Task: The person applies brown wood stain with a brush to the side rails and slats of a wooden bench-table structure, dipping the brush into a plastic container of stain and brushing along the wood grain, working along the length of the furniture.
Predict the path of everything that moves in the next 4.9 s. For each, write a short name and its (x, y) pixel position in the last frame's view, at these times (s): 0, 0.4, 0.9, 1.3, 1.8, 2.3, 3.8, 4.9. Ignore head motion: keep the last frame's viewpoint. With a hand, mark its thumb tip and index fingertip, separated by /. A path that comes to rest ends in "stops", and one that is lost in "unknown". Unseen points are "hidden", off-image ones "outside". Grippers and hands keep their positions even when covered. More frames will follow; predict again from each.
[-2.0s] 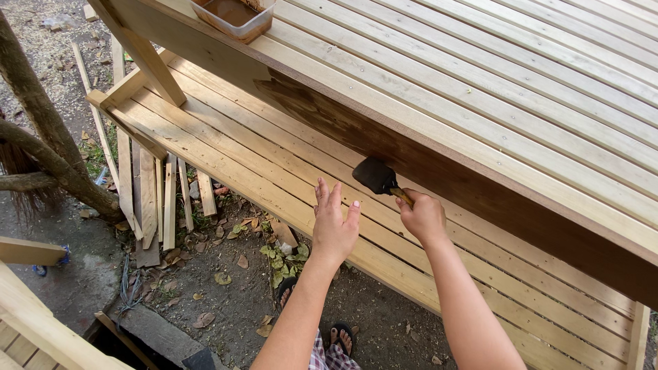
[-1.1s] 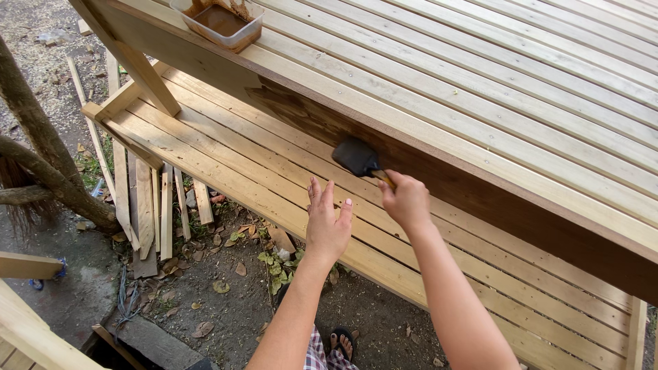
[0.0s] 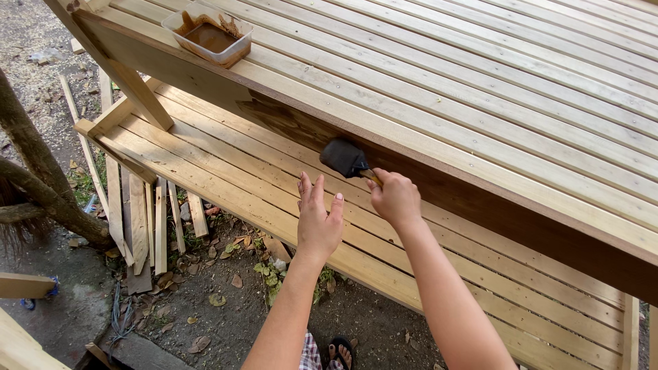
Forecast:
black-headed paintbrush with wooden handle: (352, 162) (356, 168) (361, 165) (376, 167) (405, 178) (350, 157) (338, 161) (319, 154)
left hand: (339, 195)/(319, 177) (335, 201)/(315, 183) (322, 198)/(302, 182) (303, 190)/(285, 175) (290, 181)/(274, 166) (315, 173)/(300, 155) (280, 159)/(261, 143) (292, 173)/(272, 157)
right hand: (371, 180)/(377, 170) (371, 186)/(378, 176) (377, 186)/(384, 176) (390, 186)/(398, 175) (422, 204)/(429, 194) (372, 175)/(378, 166) (352, 180)/(362, 172) (335, 174)/(343, 167)

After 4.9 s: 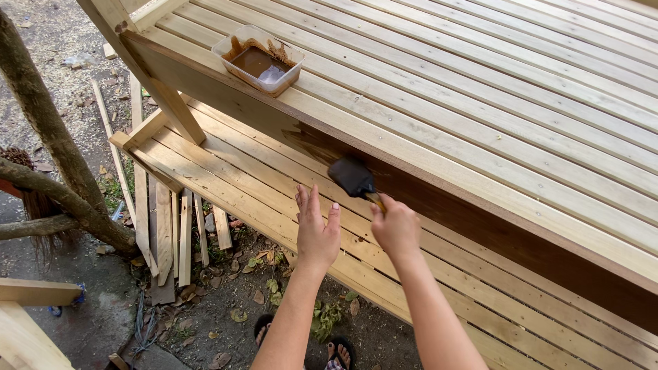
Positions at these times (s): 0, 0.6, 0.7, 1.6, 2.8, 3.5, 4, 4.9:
black-headed paintbrush with wooden handle: (359, 182) (345, 177) (372, 190) (384, 199) (361, 199) (380, 208) stops
left hand: (335, 204)/(312, 185) (333, 201)/(311, 182) (332, 202)/(309, 182) (333, 206)/(312, 186) (343, 211)/(322, 192) (353, 220)/(333, 199) (353, 222)/(333, 201) (362, 220)/(343, 200)
right hand: (376, 204)/(383, 196) (366, 198)/(374, 190) (391, 214)/(398, 205) (396, 218)/(404, 209) (380, 220)/(384, 217) (396, 227)/(400, 223) (402, 230)/(405, 229) (402, 229)/(406, 225)

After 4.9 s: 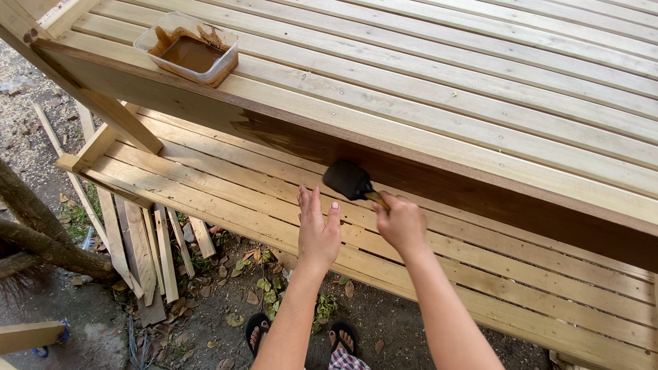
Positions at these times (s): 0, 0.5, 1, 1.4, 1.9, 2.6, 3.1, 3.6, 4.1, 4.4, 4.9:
black-headed paintbrush with wooden handle: (356, 184) (351, 186) (374, 187) (380, 189) (407, 205) (389, 204) (415, 210) (413, 199) (292, 160) (298, 160) (263, 148)
left hand: (334, 203)/(313, 186) (332, 201)/(311, 184) (339, 200)/(318, 182) (342, 198)/(322, 180) (357, 202)/(337, 182) (365, 204)/(346, 184) (359, 203)/(340, 185) (353, 201)/(335, 184) (296, 180)/(310, 183) (305, 160)/(322, 164) (277, 154)/(297, 164)
right hand: (377, 205)/(381, 200) (382, 206)/(387, 199) (391, 207)/(398, 199) (398, 210)/(404, 200) (430, 228)/(436, 219) (411, 221)/(414, 217) (431, 227)/(438, 219) (432, 218)/(442, 208) (305, 173)/(319, 165) (332, 174)/(334, 168) (279, 116)/(267, 104)

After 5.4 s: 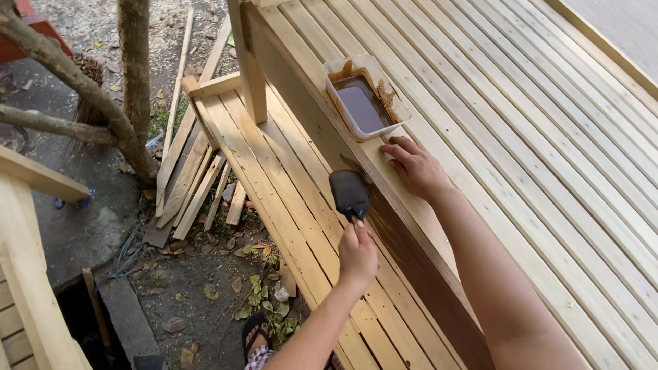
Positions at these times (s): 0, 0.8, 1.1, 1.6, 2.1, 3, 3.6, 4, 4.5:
black-headed paintbrush with wooden handle: (352, 201) (324, 159) (359, 210) (351, 204) (344, 196) (357, 221) (333, 191) (353, 223) (343, 210)
left hand: (361, 222)/(371, 239) (336, 173)/(349, 184) (368, 229)/(382, 241) (362, 218)/(374, 231) (353, 210)/(365, 224) (363, 233)/(375, 248) (344, 203)/(354, 217) (360, 237)/(372, 251) (352, 222)/(362, 236)
right hand: (392, 162)/(382, 148) (381, 149)/(378, 144) (383, 149)/(380, 146) (374, 153)/(369, 147) stops

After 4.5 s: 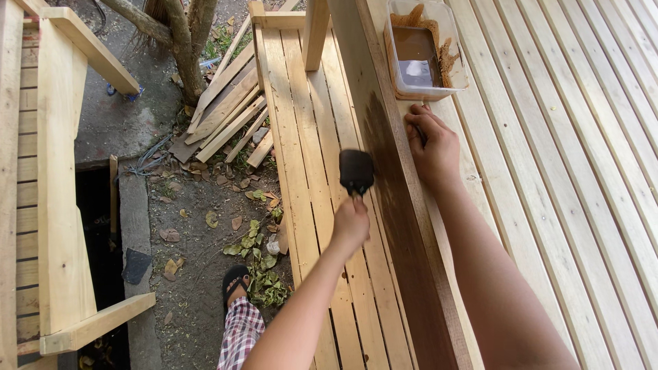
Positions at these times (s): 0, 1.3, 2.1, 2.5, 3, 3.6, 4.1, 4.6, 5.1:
black-headed paintbrush with wooden handle: (357, 179) (371, 254) (377, 261) (374, 246) (372, 217) (378, 210) (381, 215) stops
left hand: (361, 194)/(367, 212) (371, 268)/(377, 288) (376, 282)/(376, 303) (369, 273)/(360, 282) (366, 258)/(362, 256) (373, 246)/(368, 246) (378, 252)/(375, 264) (377, 235)/(374, 256) (380, 240)/(380, 260)

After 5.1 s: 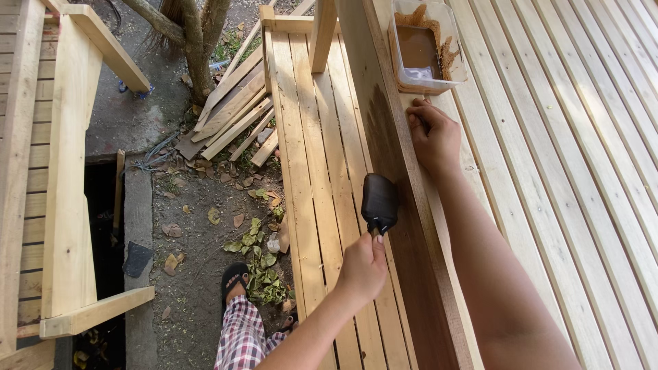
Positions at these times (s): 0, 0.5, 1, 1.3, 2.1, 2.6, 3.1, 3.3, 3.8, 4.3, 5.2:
black-headed paintbrush with wooden handle: (379, 211) (383, 210) (380, 195) (382, 192) (360, 117) (365, 84) (415, 75) (417, 71) (402, 46) (382, 17) (367, 121)
left hand: (380, 232)/(379, 253) (384, 234)/(382, 249) (382, 226)/(383, 243) (383, 227)/(378, 230) (363, 148)/(361, 146) (357, 111)/(346, 123) (405, 77)/(399, 76) (407, 74)/(393, 78) (395, 52)/(382, 66) (372, 37)/(369, 56) (365, 144)/(368, 158)
right hand: (413, 115)/(411, 107) (415, 116)/(414, 109) (418, 115)/(416, 108) (421, 114)/(418, 107) (428, 127)/(418, 118) (428, 128)/(423, 117) (419, 129)/(415, 121) (419, 129)/(415, 120) (411, 88)/(407, 79) (404, 77)/(398, 61) (409, 88)/(401, 79)

